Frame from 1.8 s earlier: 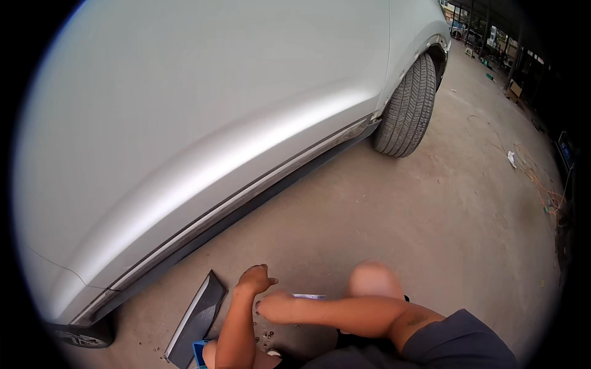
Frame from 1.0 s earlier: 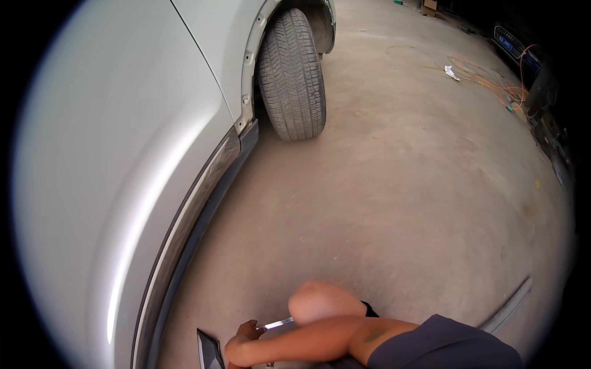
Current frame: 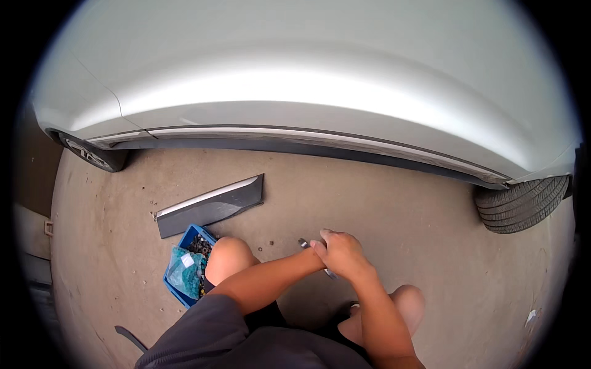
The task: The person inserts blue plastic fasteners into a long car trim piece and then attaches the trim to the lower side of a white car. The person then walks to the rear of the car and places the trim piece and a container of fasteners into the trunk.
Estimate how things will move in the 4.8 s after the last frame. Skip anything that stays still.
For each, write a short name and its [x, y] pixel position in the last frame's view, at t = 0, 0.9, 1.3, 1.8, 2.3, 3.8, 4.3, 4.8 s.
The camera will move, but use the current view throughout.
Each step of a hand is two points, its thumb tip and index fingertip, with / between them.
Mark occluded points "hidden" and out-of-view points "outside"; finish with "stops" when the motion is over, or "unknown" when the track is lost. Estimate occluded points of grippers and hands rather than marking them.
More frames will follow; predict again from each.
long dark gray door trim panel with silver strip: [211, 206] [211, 206] [211, 206] [211, 206] [192, 216] [198, 336] [195, 333] [190, 332]
blue plastic bin of fasteners: [189, 266] [189, 266] [189, 266] [189, 266] [189, 266] [189, 266] [189, 266] [185, 287]
flat metal pry tool: [316, 258] [316, 258] [316, 258] [316, 258] [316, 258] [319, 268] [268, 266] [229, 259]
left hand: [339, 265]/[345, 257] [223, 305]/[225, 299] [207, 331]/[214, 329] [220, 347]/[219, 342] [195, 328]/[196, 326] [177, 329]/[182, 331] [173, 326]/[179, 329] [169, 328]/[173, 330]
right hand: [315, 243]/[325, 243] [257, 300]/[266, 294] [234, 325]/[243, 314] [230, 207]/[238, 213] [215, 220]/[210, 220] [294, 274]/[300, 266] [242, 264]/[242, 265] [202, 265]/[207, 258]

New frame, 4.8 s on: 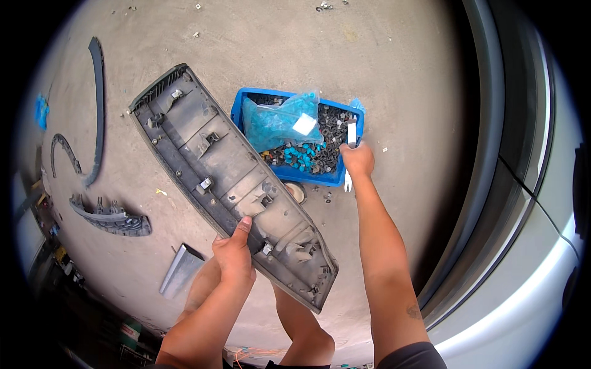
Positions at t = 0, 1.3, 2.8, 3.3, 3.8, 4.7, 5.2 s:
long dark gray door trim panel with silver strip: [233, 184] [207, 223] hidden hidden hidden hidden hidden
blue plastic bin of fasteners: [297, 137] [284, 272] hidden hidden hidden hidden hidden
flat metal pry tool: [350, 155] [348, 273] hidden hidden hidden hidden hidden
left hand: [248, 218]/[244, 215] [165, 289]/[167, 281] unknown
right hand: [345, 147]/[355, 149] [307, 310]/[312, 303] unknown

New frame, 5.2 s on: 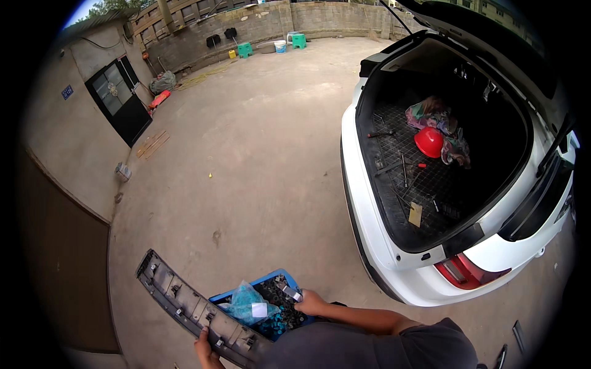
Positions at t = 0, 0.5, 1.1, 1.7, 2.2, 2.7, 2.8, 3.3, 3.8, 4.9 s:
long dark gray door trim panel with silver strip: [197, 312] [161, 197] [214, 108] [248, 64] [288, 44] [311, 33] [314, 33] [331, 27] [346, 25] [389, 29]
blue plastic bin of fasteners: [263, 306] [206, 213] [240, 136] [266, 85] [297, 65] [319, 50] [322, 49] [337, 43] [350, 39] [390, 39]
flat metal pry tool: [293, 293] [231, 207] [260, 136] [281, 86] [308, 67] [329, 53] [331, 51] [344, 44] [358, 41] [394, 40]
left hand: [206, 328]/[208, 327] [164, 218]/[167, 220] [207, 126]/[207, 130] [242, 77]/[242, 80] [281, 54]/[281, 56] [305, 41]/[304, 43] [308, 39]/[307, 41] [327, 33]/[327, 34] [341, 30]/[341, 31] [386, 32]/[386, 33]
right hand: [295, 306]/[300, 301] [228, 217]/[234, 215] [255, 139]/[261, 140] [277, 86]/[281, 88] [304, 67]/[307, 70] [326, 52]/[328, 54] [329, 51]/[331, 52] [340, 43]/[343, 46] [356, 40]/[357, 42] [391, 39]/[392, 40]

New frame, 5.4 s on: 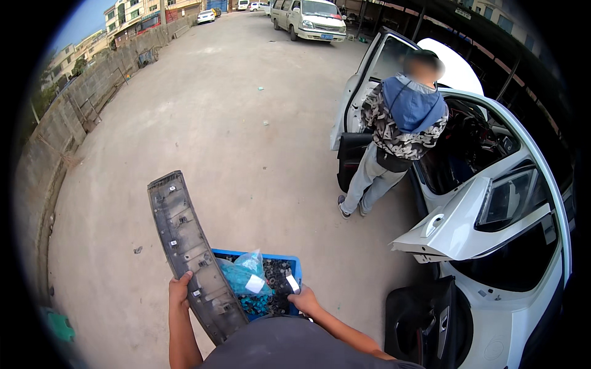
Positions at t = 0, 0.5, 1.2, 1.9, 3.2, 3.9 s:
long dark gray door trim panel with silver strip: [193, 258] [196, 190] [253, 211] [252, 234] [224, 219] [224, 219]
blue plastic bin of fasteners: [257, 286] [232, 215] [268, 240] [270, 240] [263, 233] [263, 233]
flat metal pry tool: [294, 284] [261, 226] [283, 248] [284, 243] [268, 236] [268, 236]
left hand: [191, 274]/[192, 273] [191, 190]/[192, 192] [246, 217]/[246, 219] [252, 232]/[252, 236] [240, 255]/[237, 253] [222, 202]/[223, 203]
right hand: [289, 297]/[294, 294] [254, 232]/[261, 232] [275, 250]/[280, 252] [281, 244]/[285, 244] [274, 246]/[276, 247] [239, 216]/[244, 219]

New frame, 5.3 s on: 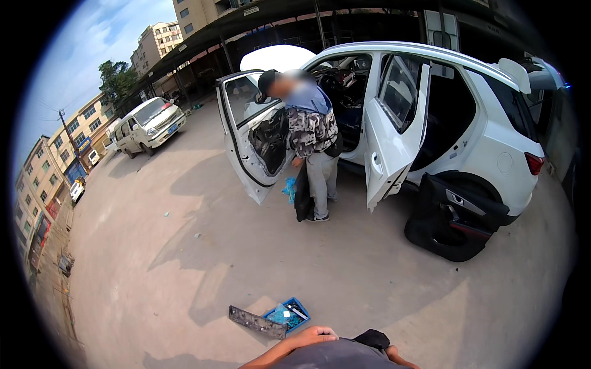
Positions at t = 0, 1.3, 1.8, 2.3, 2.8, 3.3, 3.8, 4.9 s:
left hand: [335, 337]/[337, 340] [469, 335]/[458, 337] [439, 356]/[428, 356] outside outside outside [494, 352]/[483, 361] unknown
right hand: [381, 350]/[383, 352] outside [441, 356]/[440, 356] [419, 359]/[417, 361] outside outside [510, 361]/[508, 364] unknown

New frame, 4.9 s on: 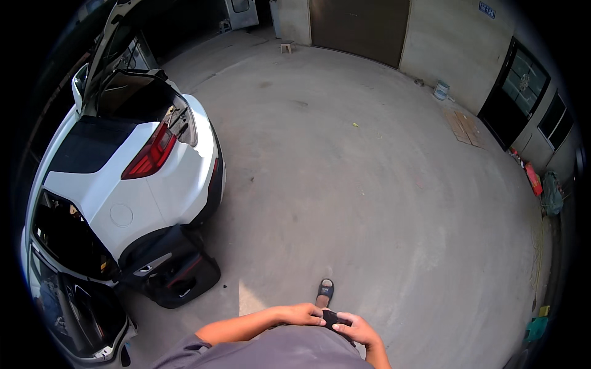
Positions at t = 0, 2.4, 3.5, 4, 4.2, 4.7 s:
left hand: [327, 323]/[319, 324] [273, 47]/[275, 51] [242, 40]/[243, 44] [225, 46]/[225, 49] [216, 45]/[216, 47] [207, 44]/[208, 46]
right hand: [334, 327]/[337, 317] outside [255, 32]/[253, 34] [234, 36]/[234, 37] [228, 37]/[228, 39] [219, 37]/[220, 39]

